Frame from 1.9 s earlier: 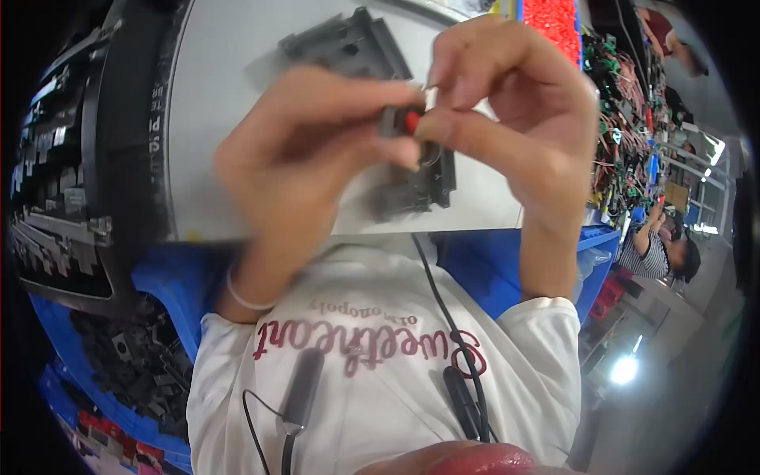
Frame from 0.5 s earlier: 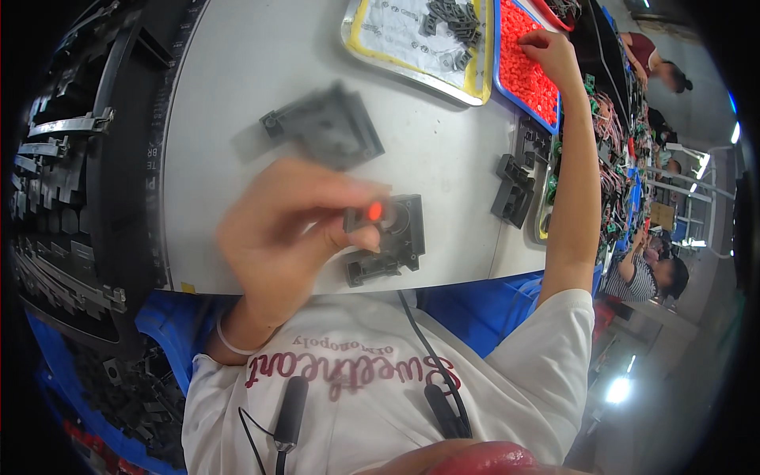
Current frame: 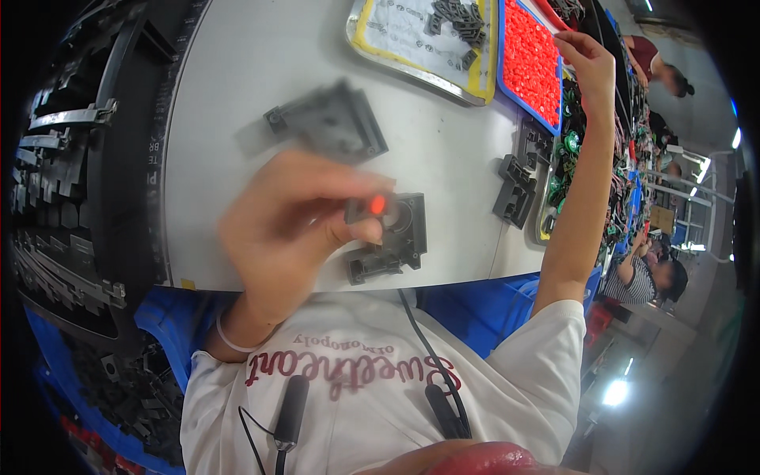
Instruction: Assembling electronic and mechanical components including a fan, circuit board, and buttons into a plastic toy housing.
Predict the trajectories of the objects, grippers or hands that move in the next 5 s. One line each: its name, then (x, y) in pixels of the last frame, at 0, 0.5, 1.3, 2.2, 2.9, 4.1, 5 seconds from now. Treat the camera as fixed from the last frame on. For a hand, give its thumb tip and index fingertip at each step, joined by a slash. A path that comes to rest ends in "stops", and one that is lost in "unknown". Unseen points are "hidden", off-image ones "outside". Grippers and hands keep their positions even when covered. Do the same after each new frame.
small gray button holder with red button: (372, 208) (374, 206) (356, 181) (347, 184) (352, 188) (402, 190) (490, 257)
small red button: hidden hidden hidden hidden hidden (407, 184) (486, 257)
gray plastic housing with round hole: (394, 241) (394, 241) (394, 241) (394, 241) (394, 241) (394, 241) (405, 289)
left hand: (383, 236)/(359, 188) (380, 233)/(369, 178) (371, 214)/(340, 149) (353, 221)/(327, 147) (358, 228)/(334, 154) (401, 196)/(390, 140) (447, 304)/(422, 216)
right hand: (558, 43)/(556, 35) (550, 57)/(545, 48) (514, 22)/(512, 14) (552, 80)/(551, 74) (551, 73)/(549, 60) (397, 198)/(386, 134) (494, 270)/(494, 243)

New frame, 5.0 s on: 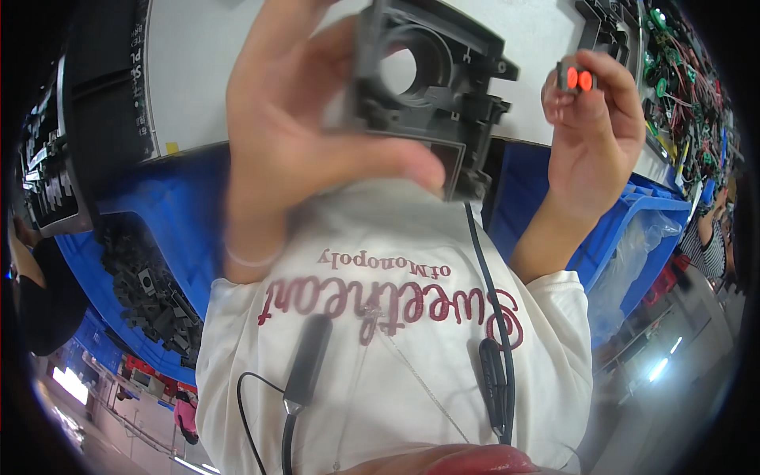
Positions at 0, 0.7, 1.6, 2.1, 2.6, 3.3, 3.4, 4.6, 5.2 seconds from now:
small gray button holder with red button: (577, 80) (445, 127) (430, 91) (391, 74) stops
small red button: (571, 78) (456, 126) (436, 94) (397, 75) stops
gray plastic housing with round hole: (425, 95) (368, 121) (369, 83) (328, 51) stops
wired circuit board with green speaker and plastic parts: hidden hidden hidden (715, 118) (706, 109) hidden hidden hidden (702, 76)
left hand: (501, 110)/outside (491, 154)/outside (339, 185)/outside (310, 69)/outside (324, 69)/outside unknown
right hand: (587, 100)/(580, 59) (459, 155)/(469, 128) (529, 90)/(559, 76) unknown

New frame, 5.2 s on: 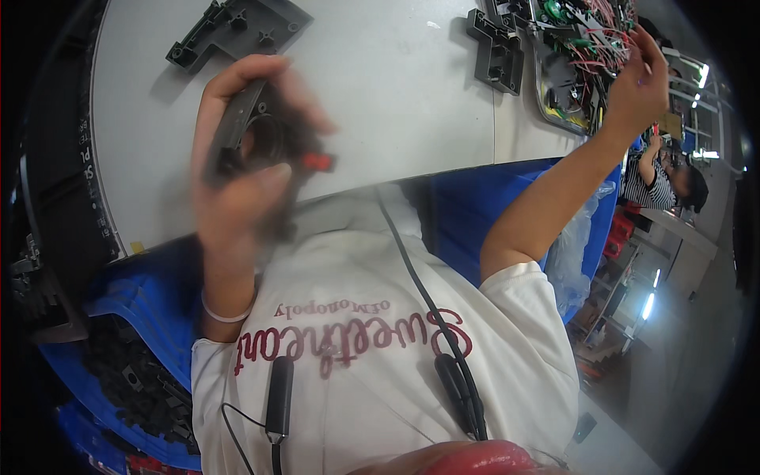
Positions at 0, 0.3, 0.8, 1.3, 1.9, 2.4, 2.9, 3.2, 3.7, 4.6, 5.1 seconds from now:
small gray button holder with red button: (318, 162) (318, 162) (319, 164) (311, 171) (317, 164) (318, 165) (318, 166) (314, 171) (317, 170) (357, 232) (342, 222)
small red button: (324, 163) (324, 163) (325, 165) (312, 171) (320, 165) (321, 164) (320, 166) (316, 171) (319, 169) (357, 232) (345, 224)
gray plastic housing with round hole: (264, 147) (265, 146) (269, 147) (263, 148) (266, 141) (266, 144) (265, 141) (264, 144) (272, 140) (325, 185) (302, 179)
wired circuit board with green speaker and plastic parts: (600, 50) (588, 67) (610, 46) (409, 51) (425, 78) (407, 71) (442, 74) (455, 57) (498, 76) (439, 87) (405, 80)
right hand: (635, 47)/(638, 30) (613, 73)/(605, 55) (654, 41)/(655, 23) (463, 24)/(452, 2) (477, 97)/(458, 67) (468, 88)/(455, 52) (494, 93)/(492, 40) (532, 68)/(517, 19) (606, 13)/outside (571, 47)/(497, 0) (542, 49)/outside

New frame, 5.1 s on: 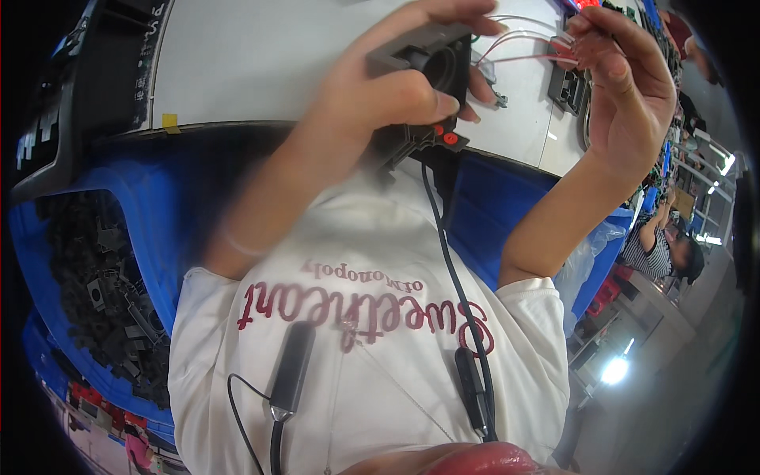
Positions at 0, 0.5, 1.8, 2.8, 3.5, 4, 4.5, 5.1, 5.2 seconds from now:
small gray button holder with red button: (448, 137) (521, 194) hidden hidden hidden hidden hidden hidden hidden
small red button: (450, 139) (523, 195) hidden hidden hidden hidden hidden hidden hidden
gray plastic housing with round hole: (425, 83) (500, 142) (426, 130) (392, 114) (397, 114) (440, 124) (442, 122) (423, 86) (426, 88)
wired circuit board with green speaker and plastic parts: (528, 47) hidden (442, 143) (420, 123) (413, 122) (489, 155) (445, 164) (415, 127) (418, 128)
left hand: (404, 138)/(515, 15) (520, 141)/(565, 91) (433, 172)/(483, 107) (378, 162)/(397, 152) (555, 175)/(457, 5) (420, 112)/(410, 45) (437, 52)/(516, 60) (354, 3)/(448, 14) (354, 3)/(451, 15)
right hand: (621, 68)/(599, 11) (629, 3)/outside (476, 158)/(504, 162) (479, 145)/(505, 123) (461, 130)/(484, 99) (536, 100)/(535, 69) (565, 133)/(569, 99) (436, 174)/(465, 156) (453, 169)/(475, 151)

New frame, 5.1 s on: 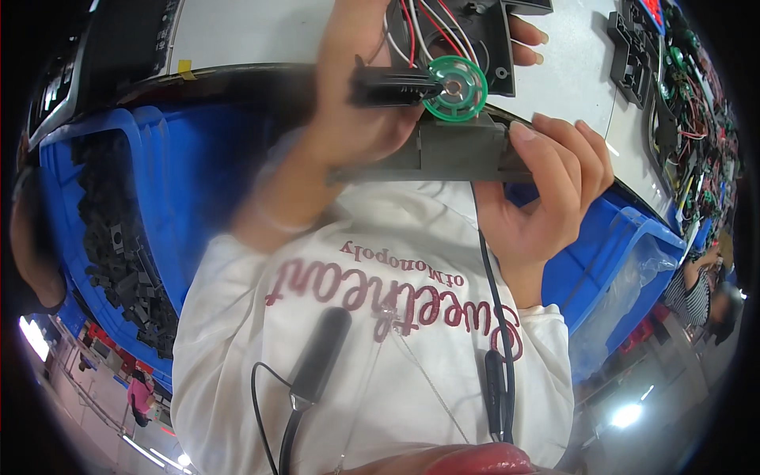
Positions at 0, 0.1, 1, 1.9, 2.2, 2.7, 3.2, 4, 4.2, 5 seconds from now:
gray plastic housing with round hole: (463, 42) (466, 43) (492, 70) (506, 64) (490, 68) (481, 66) (475, 55) (475, 55) (475, 55) (458, 52)
wired circuit board with green speaker and plastic parts: (442, 71) (445, 71) (486, 103) (479, 111) (484, 100) (477, 89) (465, 73) (483, 60) stops
left hand: outside outside outside outside outside (461, 80)/(432, 43) (417, 50)/(405, 12) (435, 18)/outside (439, 28)/outside (482, 75)/(469, 40)
right hand: (475, 146)/(508, 117) (495, 140)/(520, 112) (554, 154)/(542, 125) (463, 139)/(458, 124) (469, 132)/(474, 115) (462, 133)/(470, 123) (574, 130)/(570, 118) (533, 45)/(536, 38) (526, 54)/(524, 30) (501, 50)/(505, 24)

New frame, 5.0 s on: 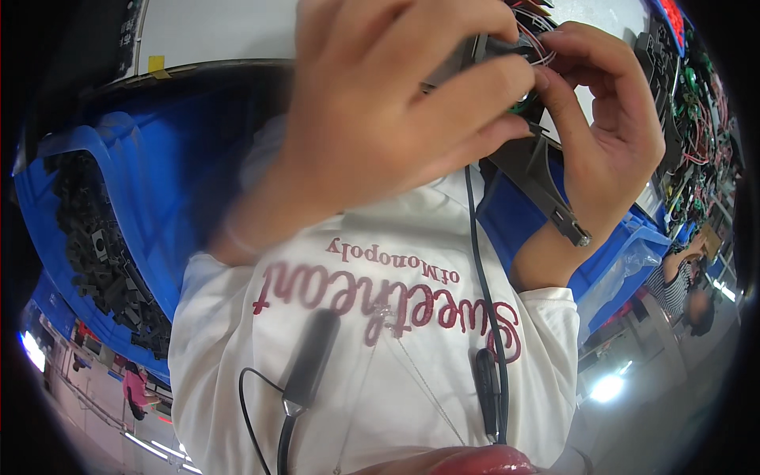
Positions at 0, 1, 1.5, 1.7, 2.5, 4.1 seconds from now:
gray plastic housing with round hole: (493, 59) (502, 57) (507, 60) (513, 54) stops
wired circuit board with green speaker and plastic parts: (526, 83) (533, 83) (519, 68) (520, 62) (533, 68) (524, 63)
left hand: (520, 95)/(525, 65) (507, 121)/(530, 91) (499, 118)/(530, 85) (497, 119)/(533, 83) (494, 109)/(538, 73) unknown
right hand: (539, 65)/(552, 40) (551, 58)/(557, 42) (569, 117)/(532, 53) (575, 115)/(535, 49) outside (565, 38)/(579, 37)

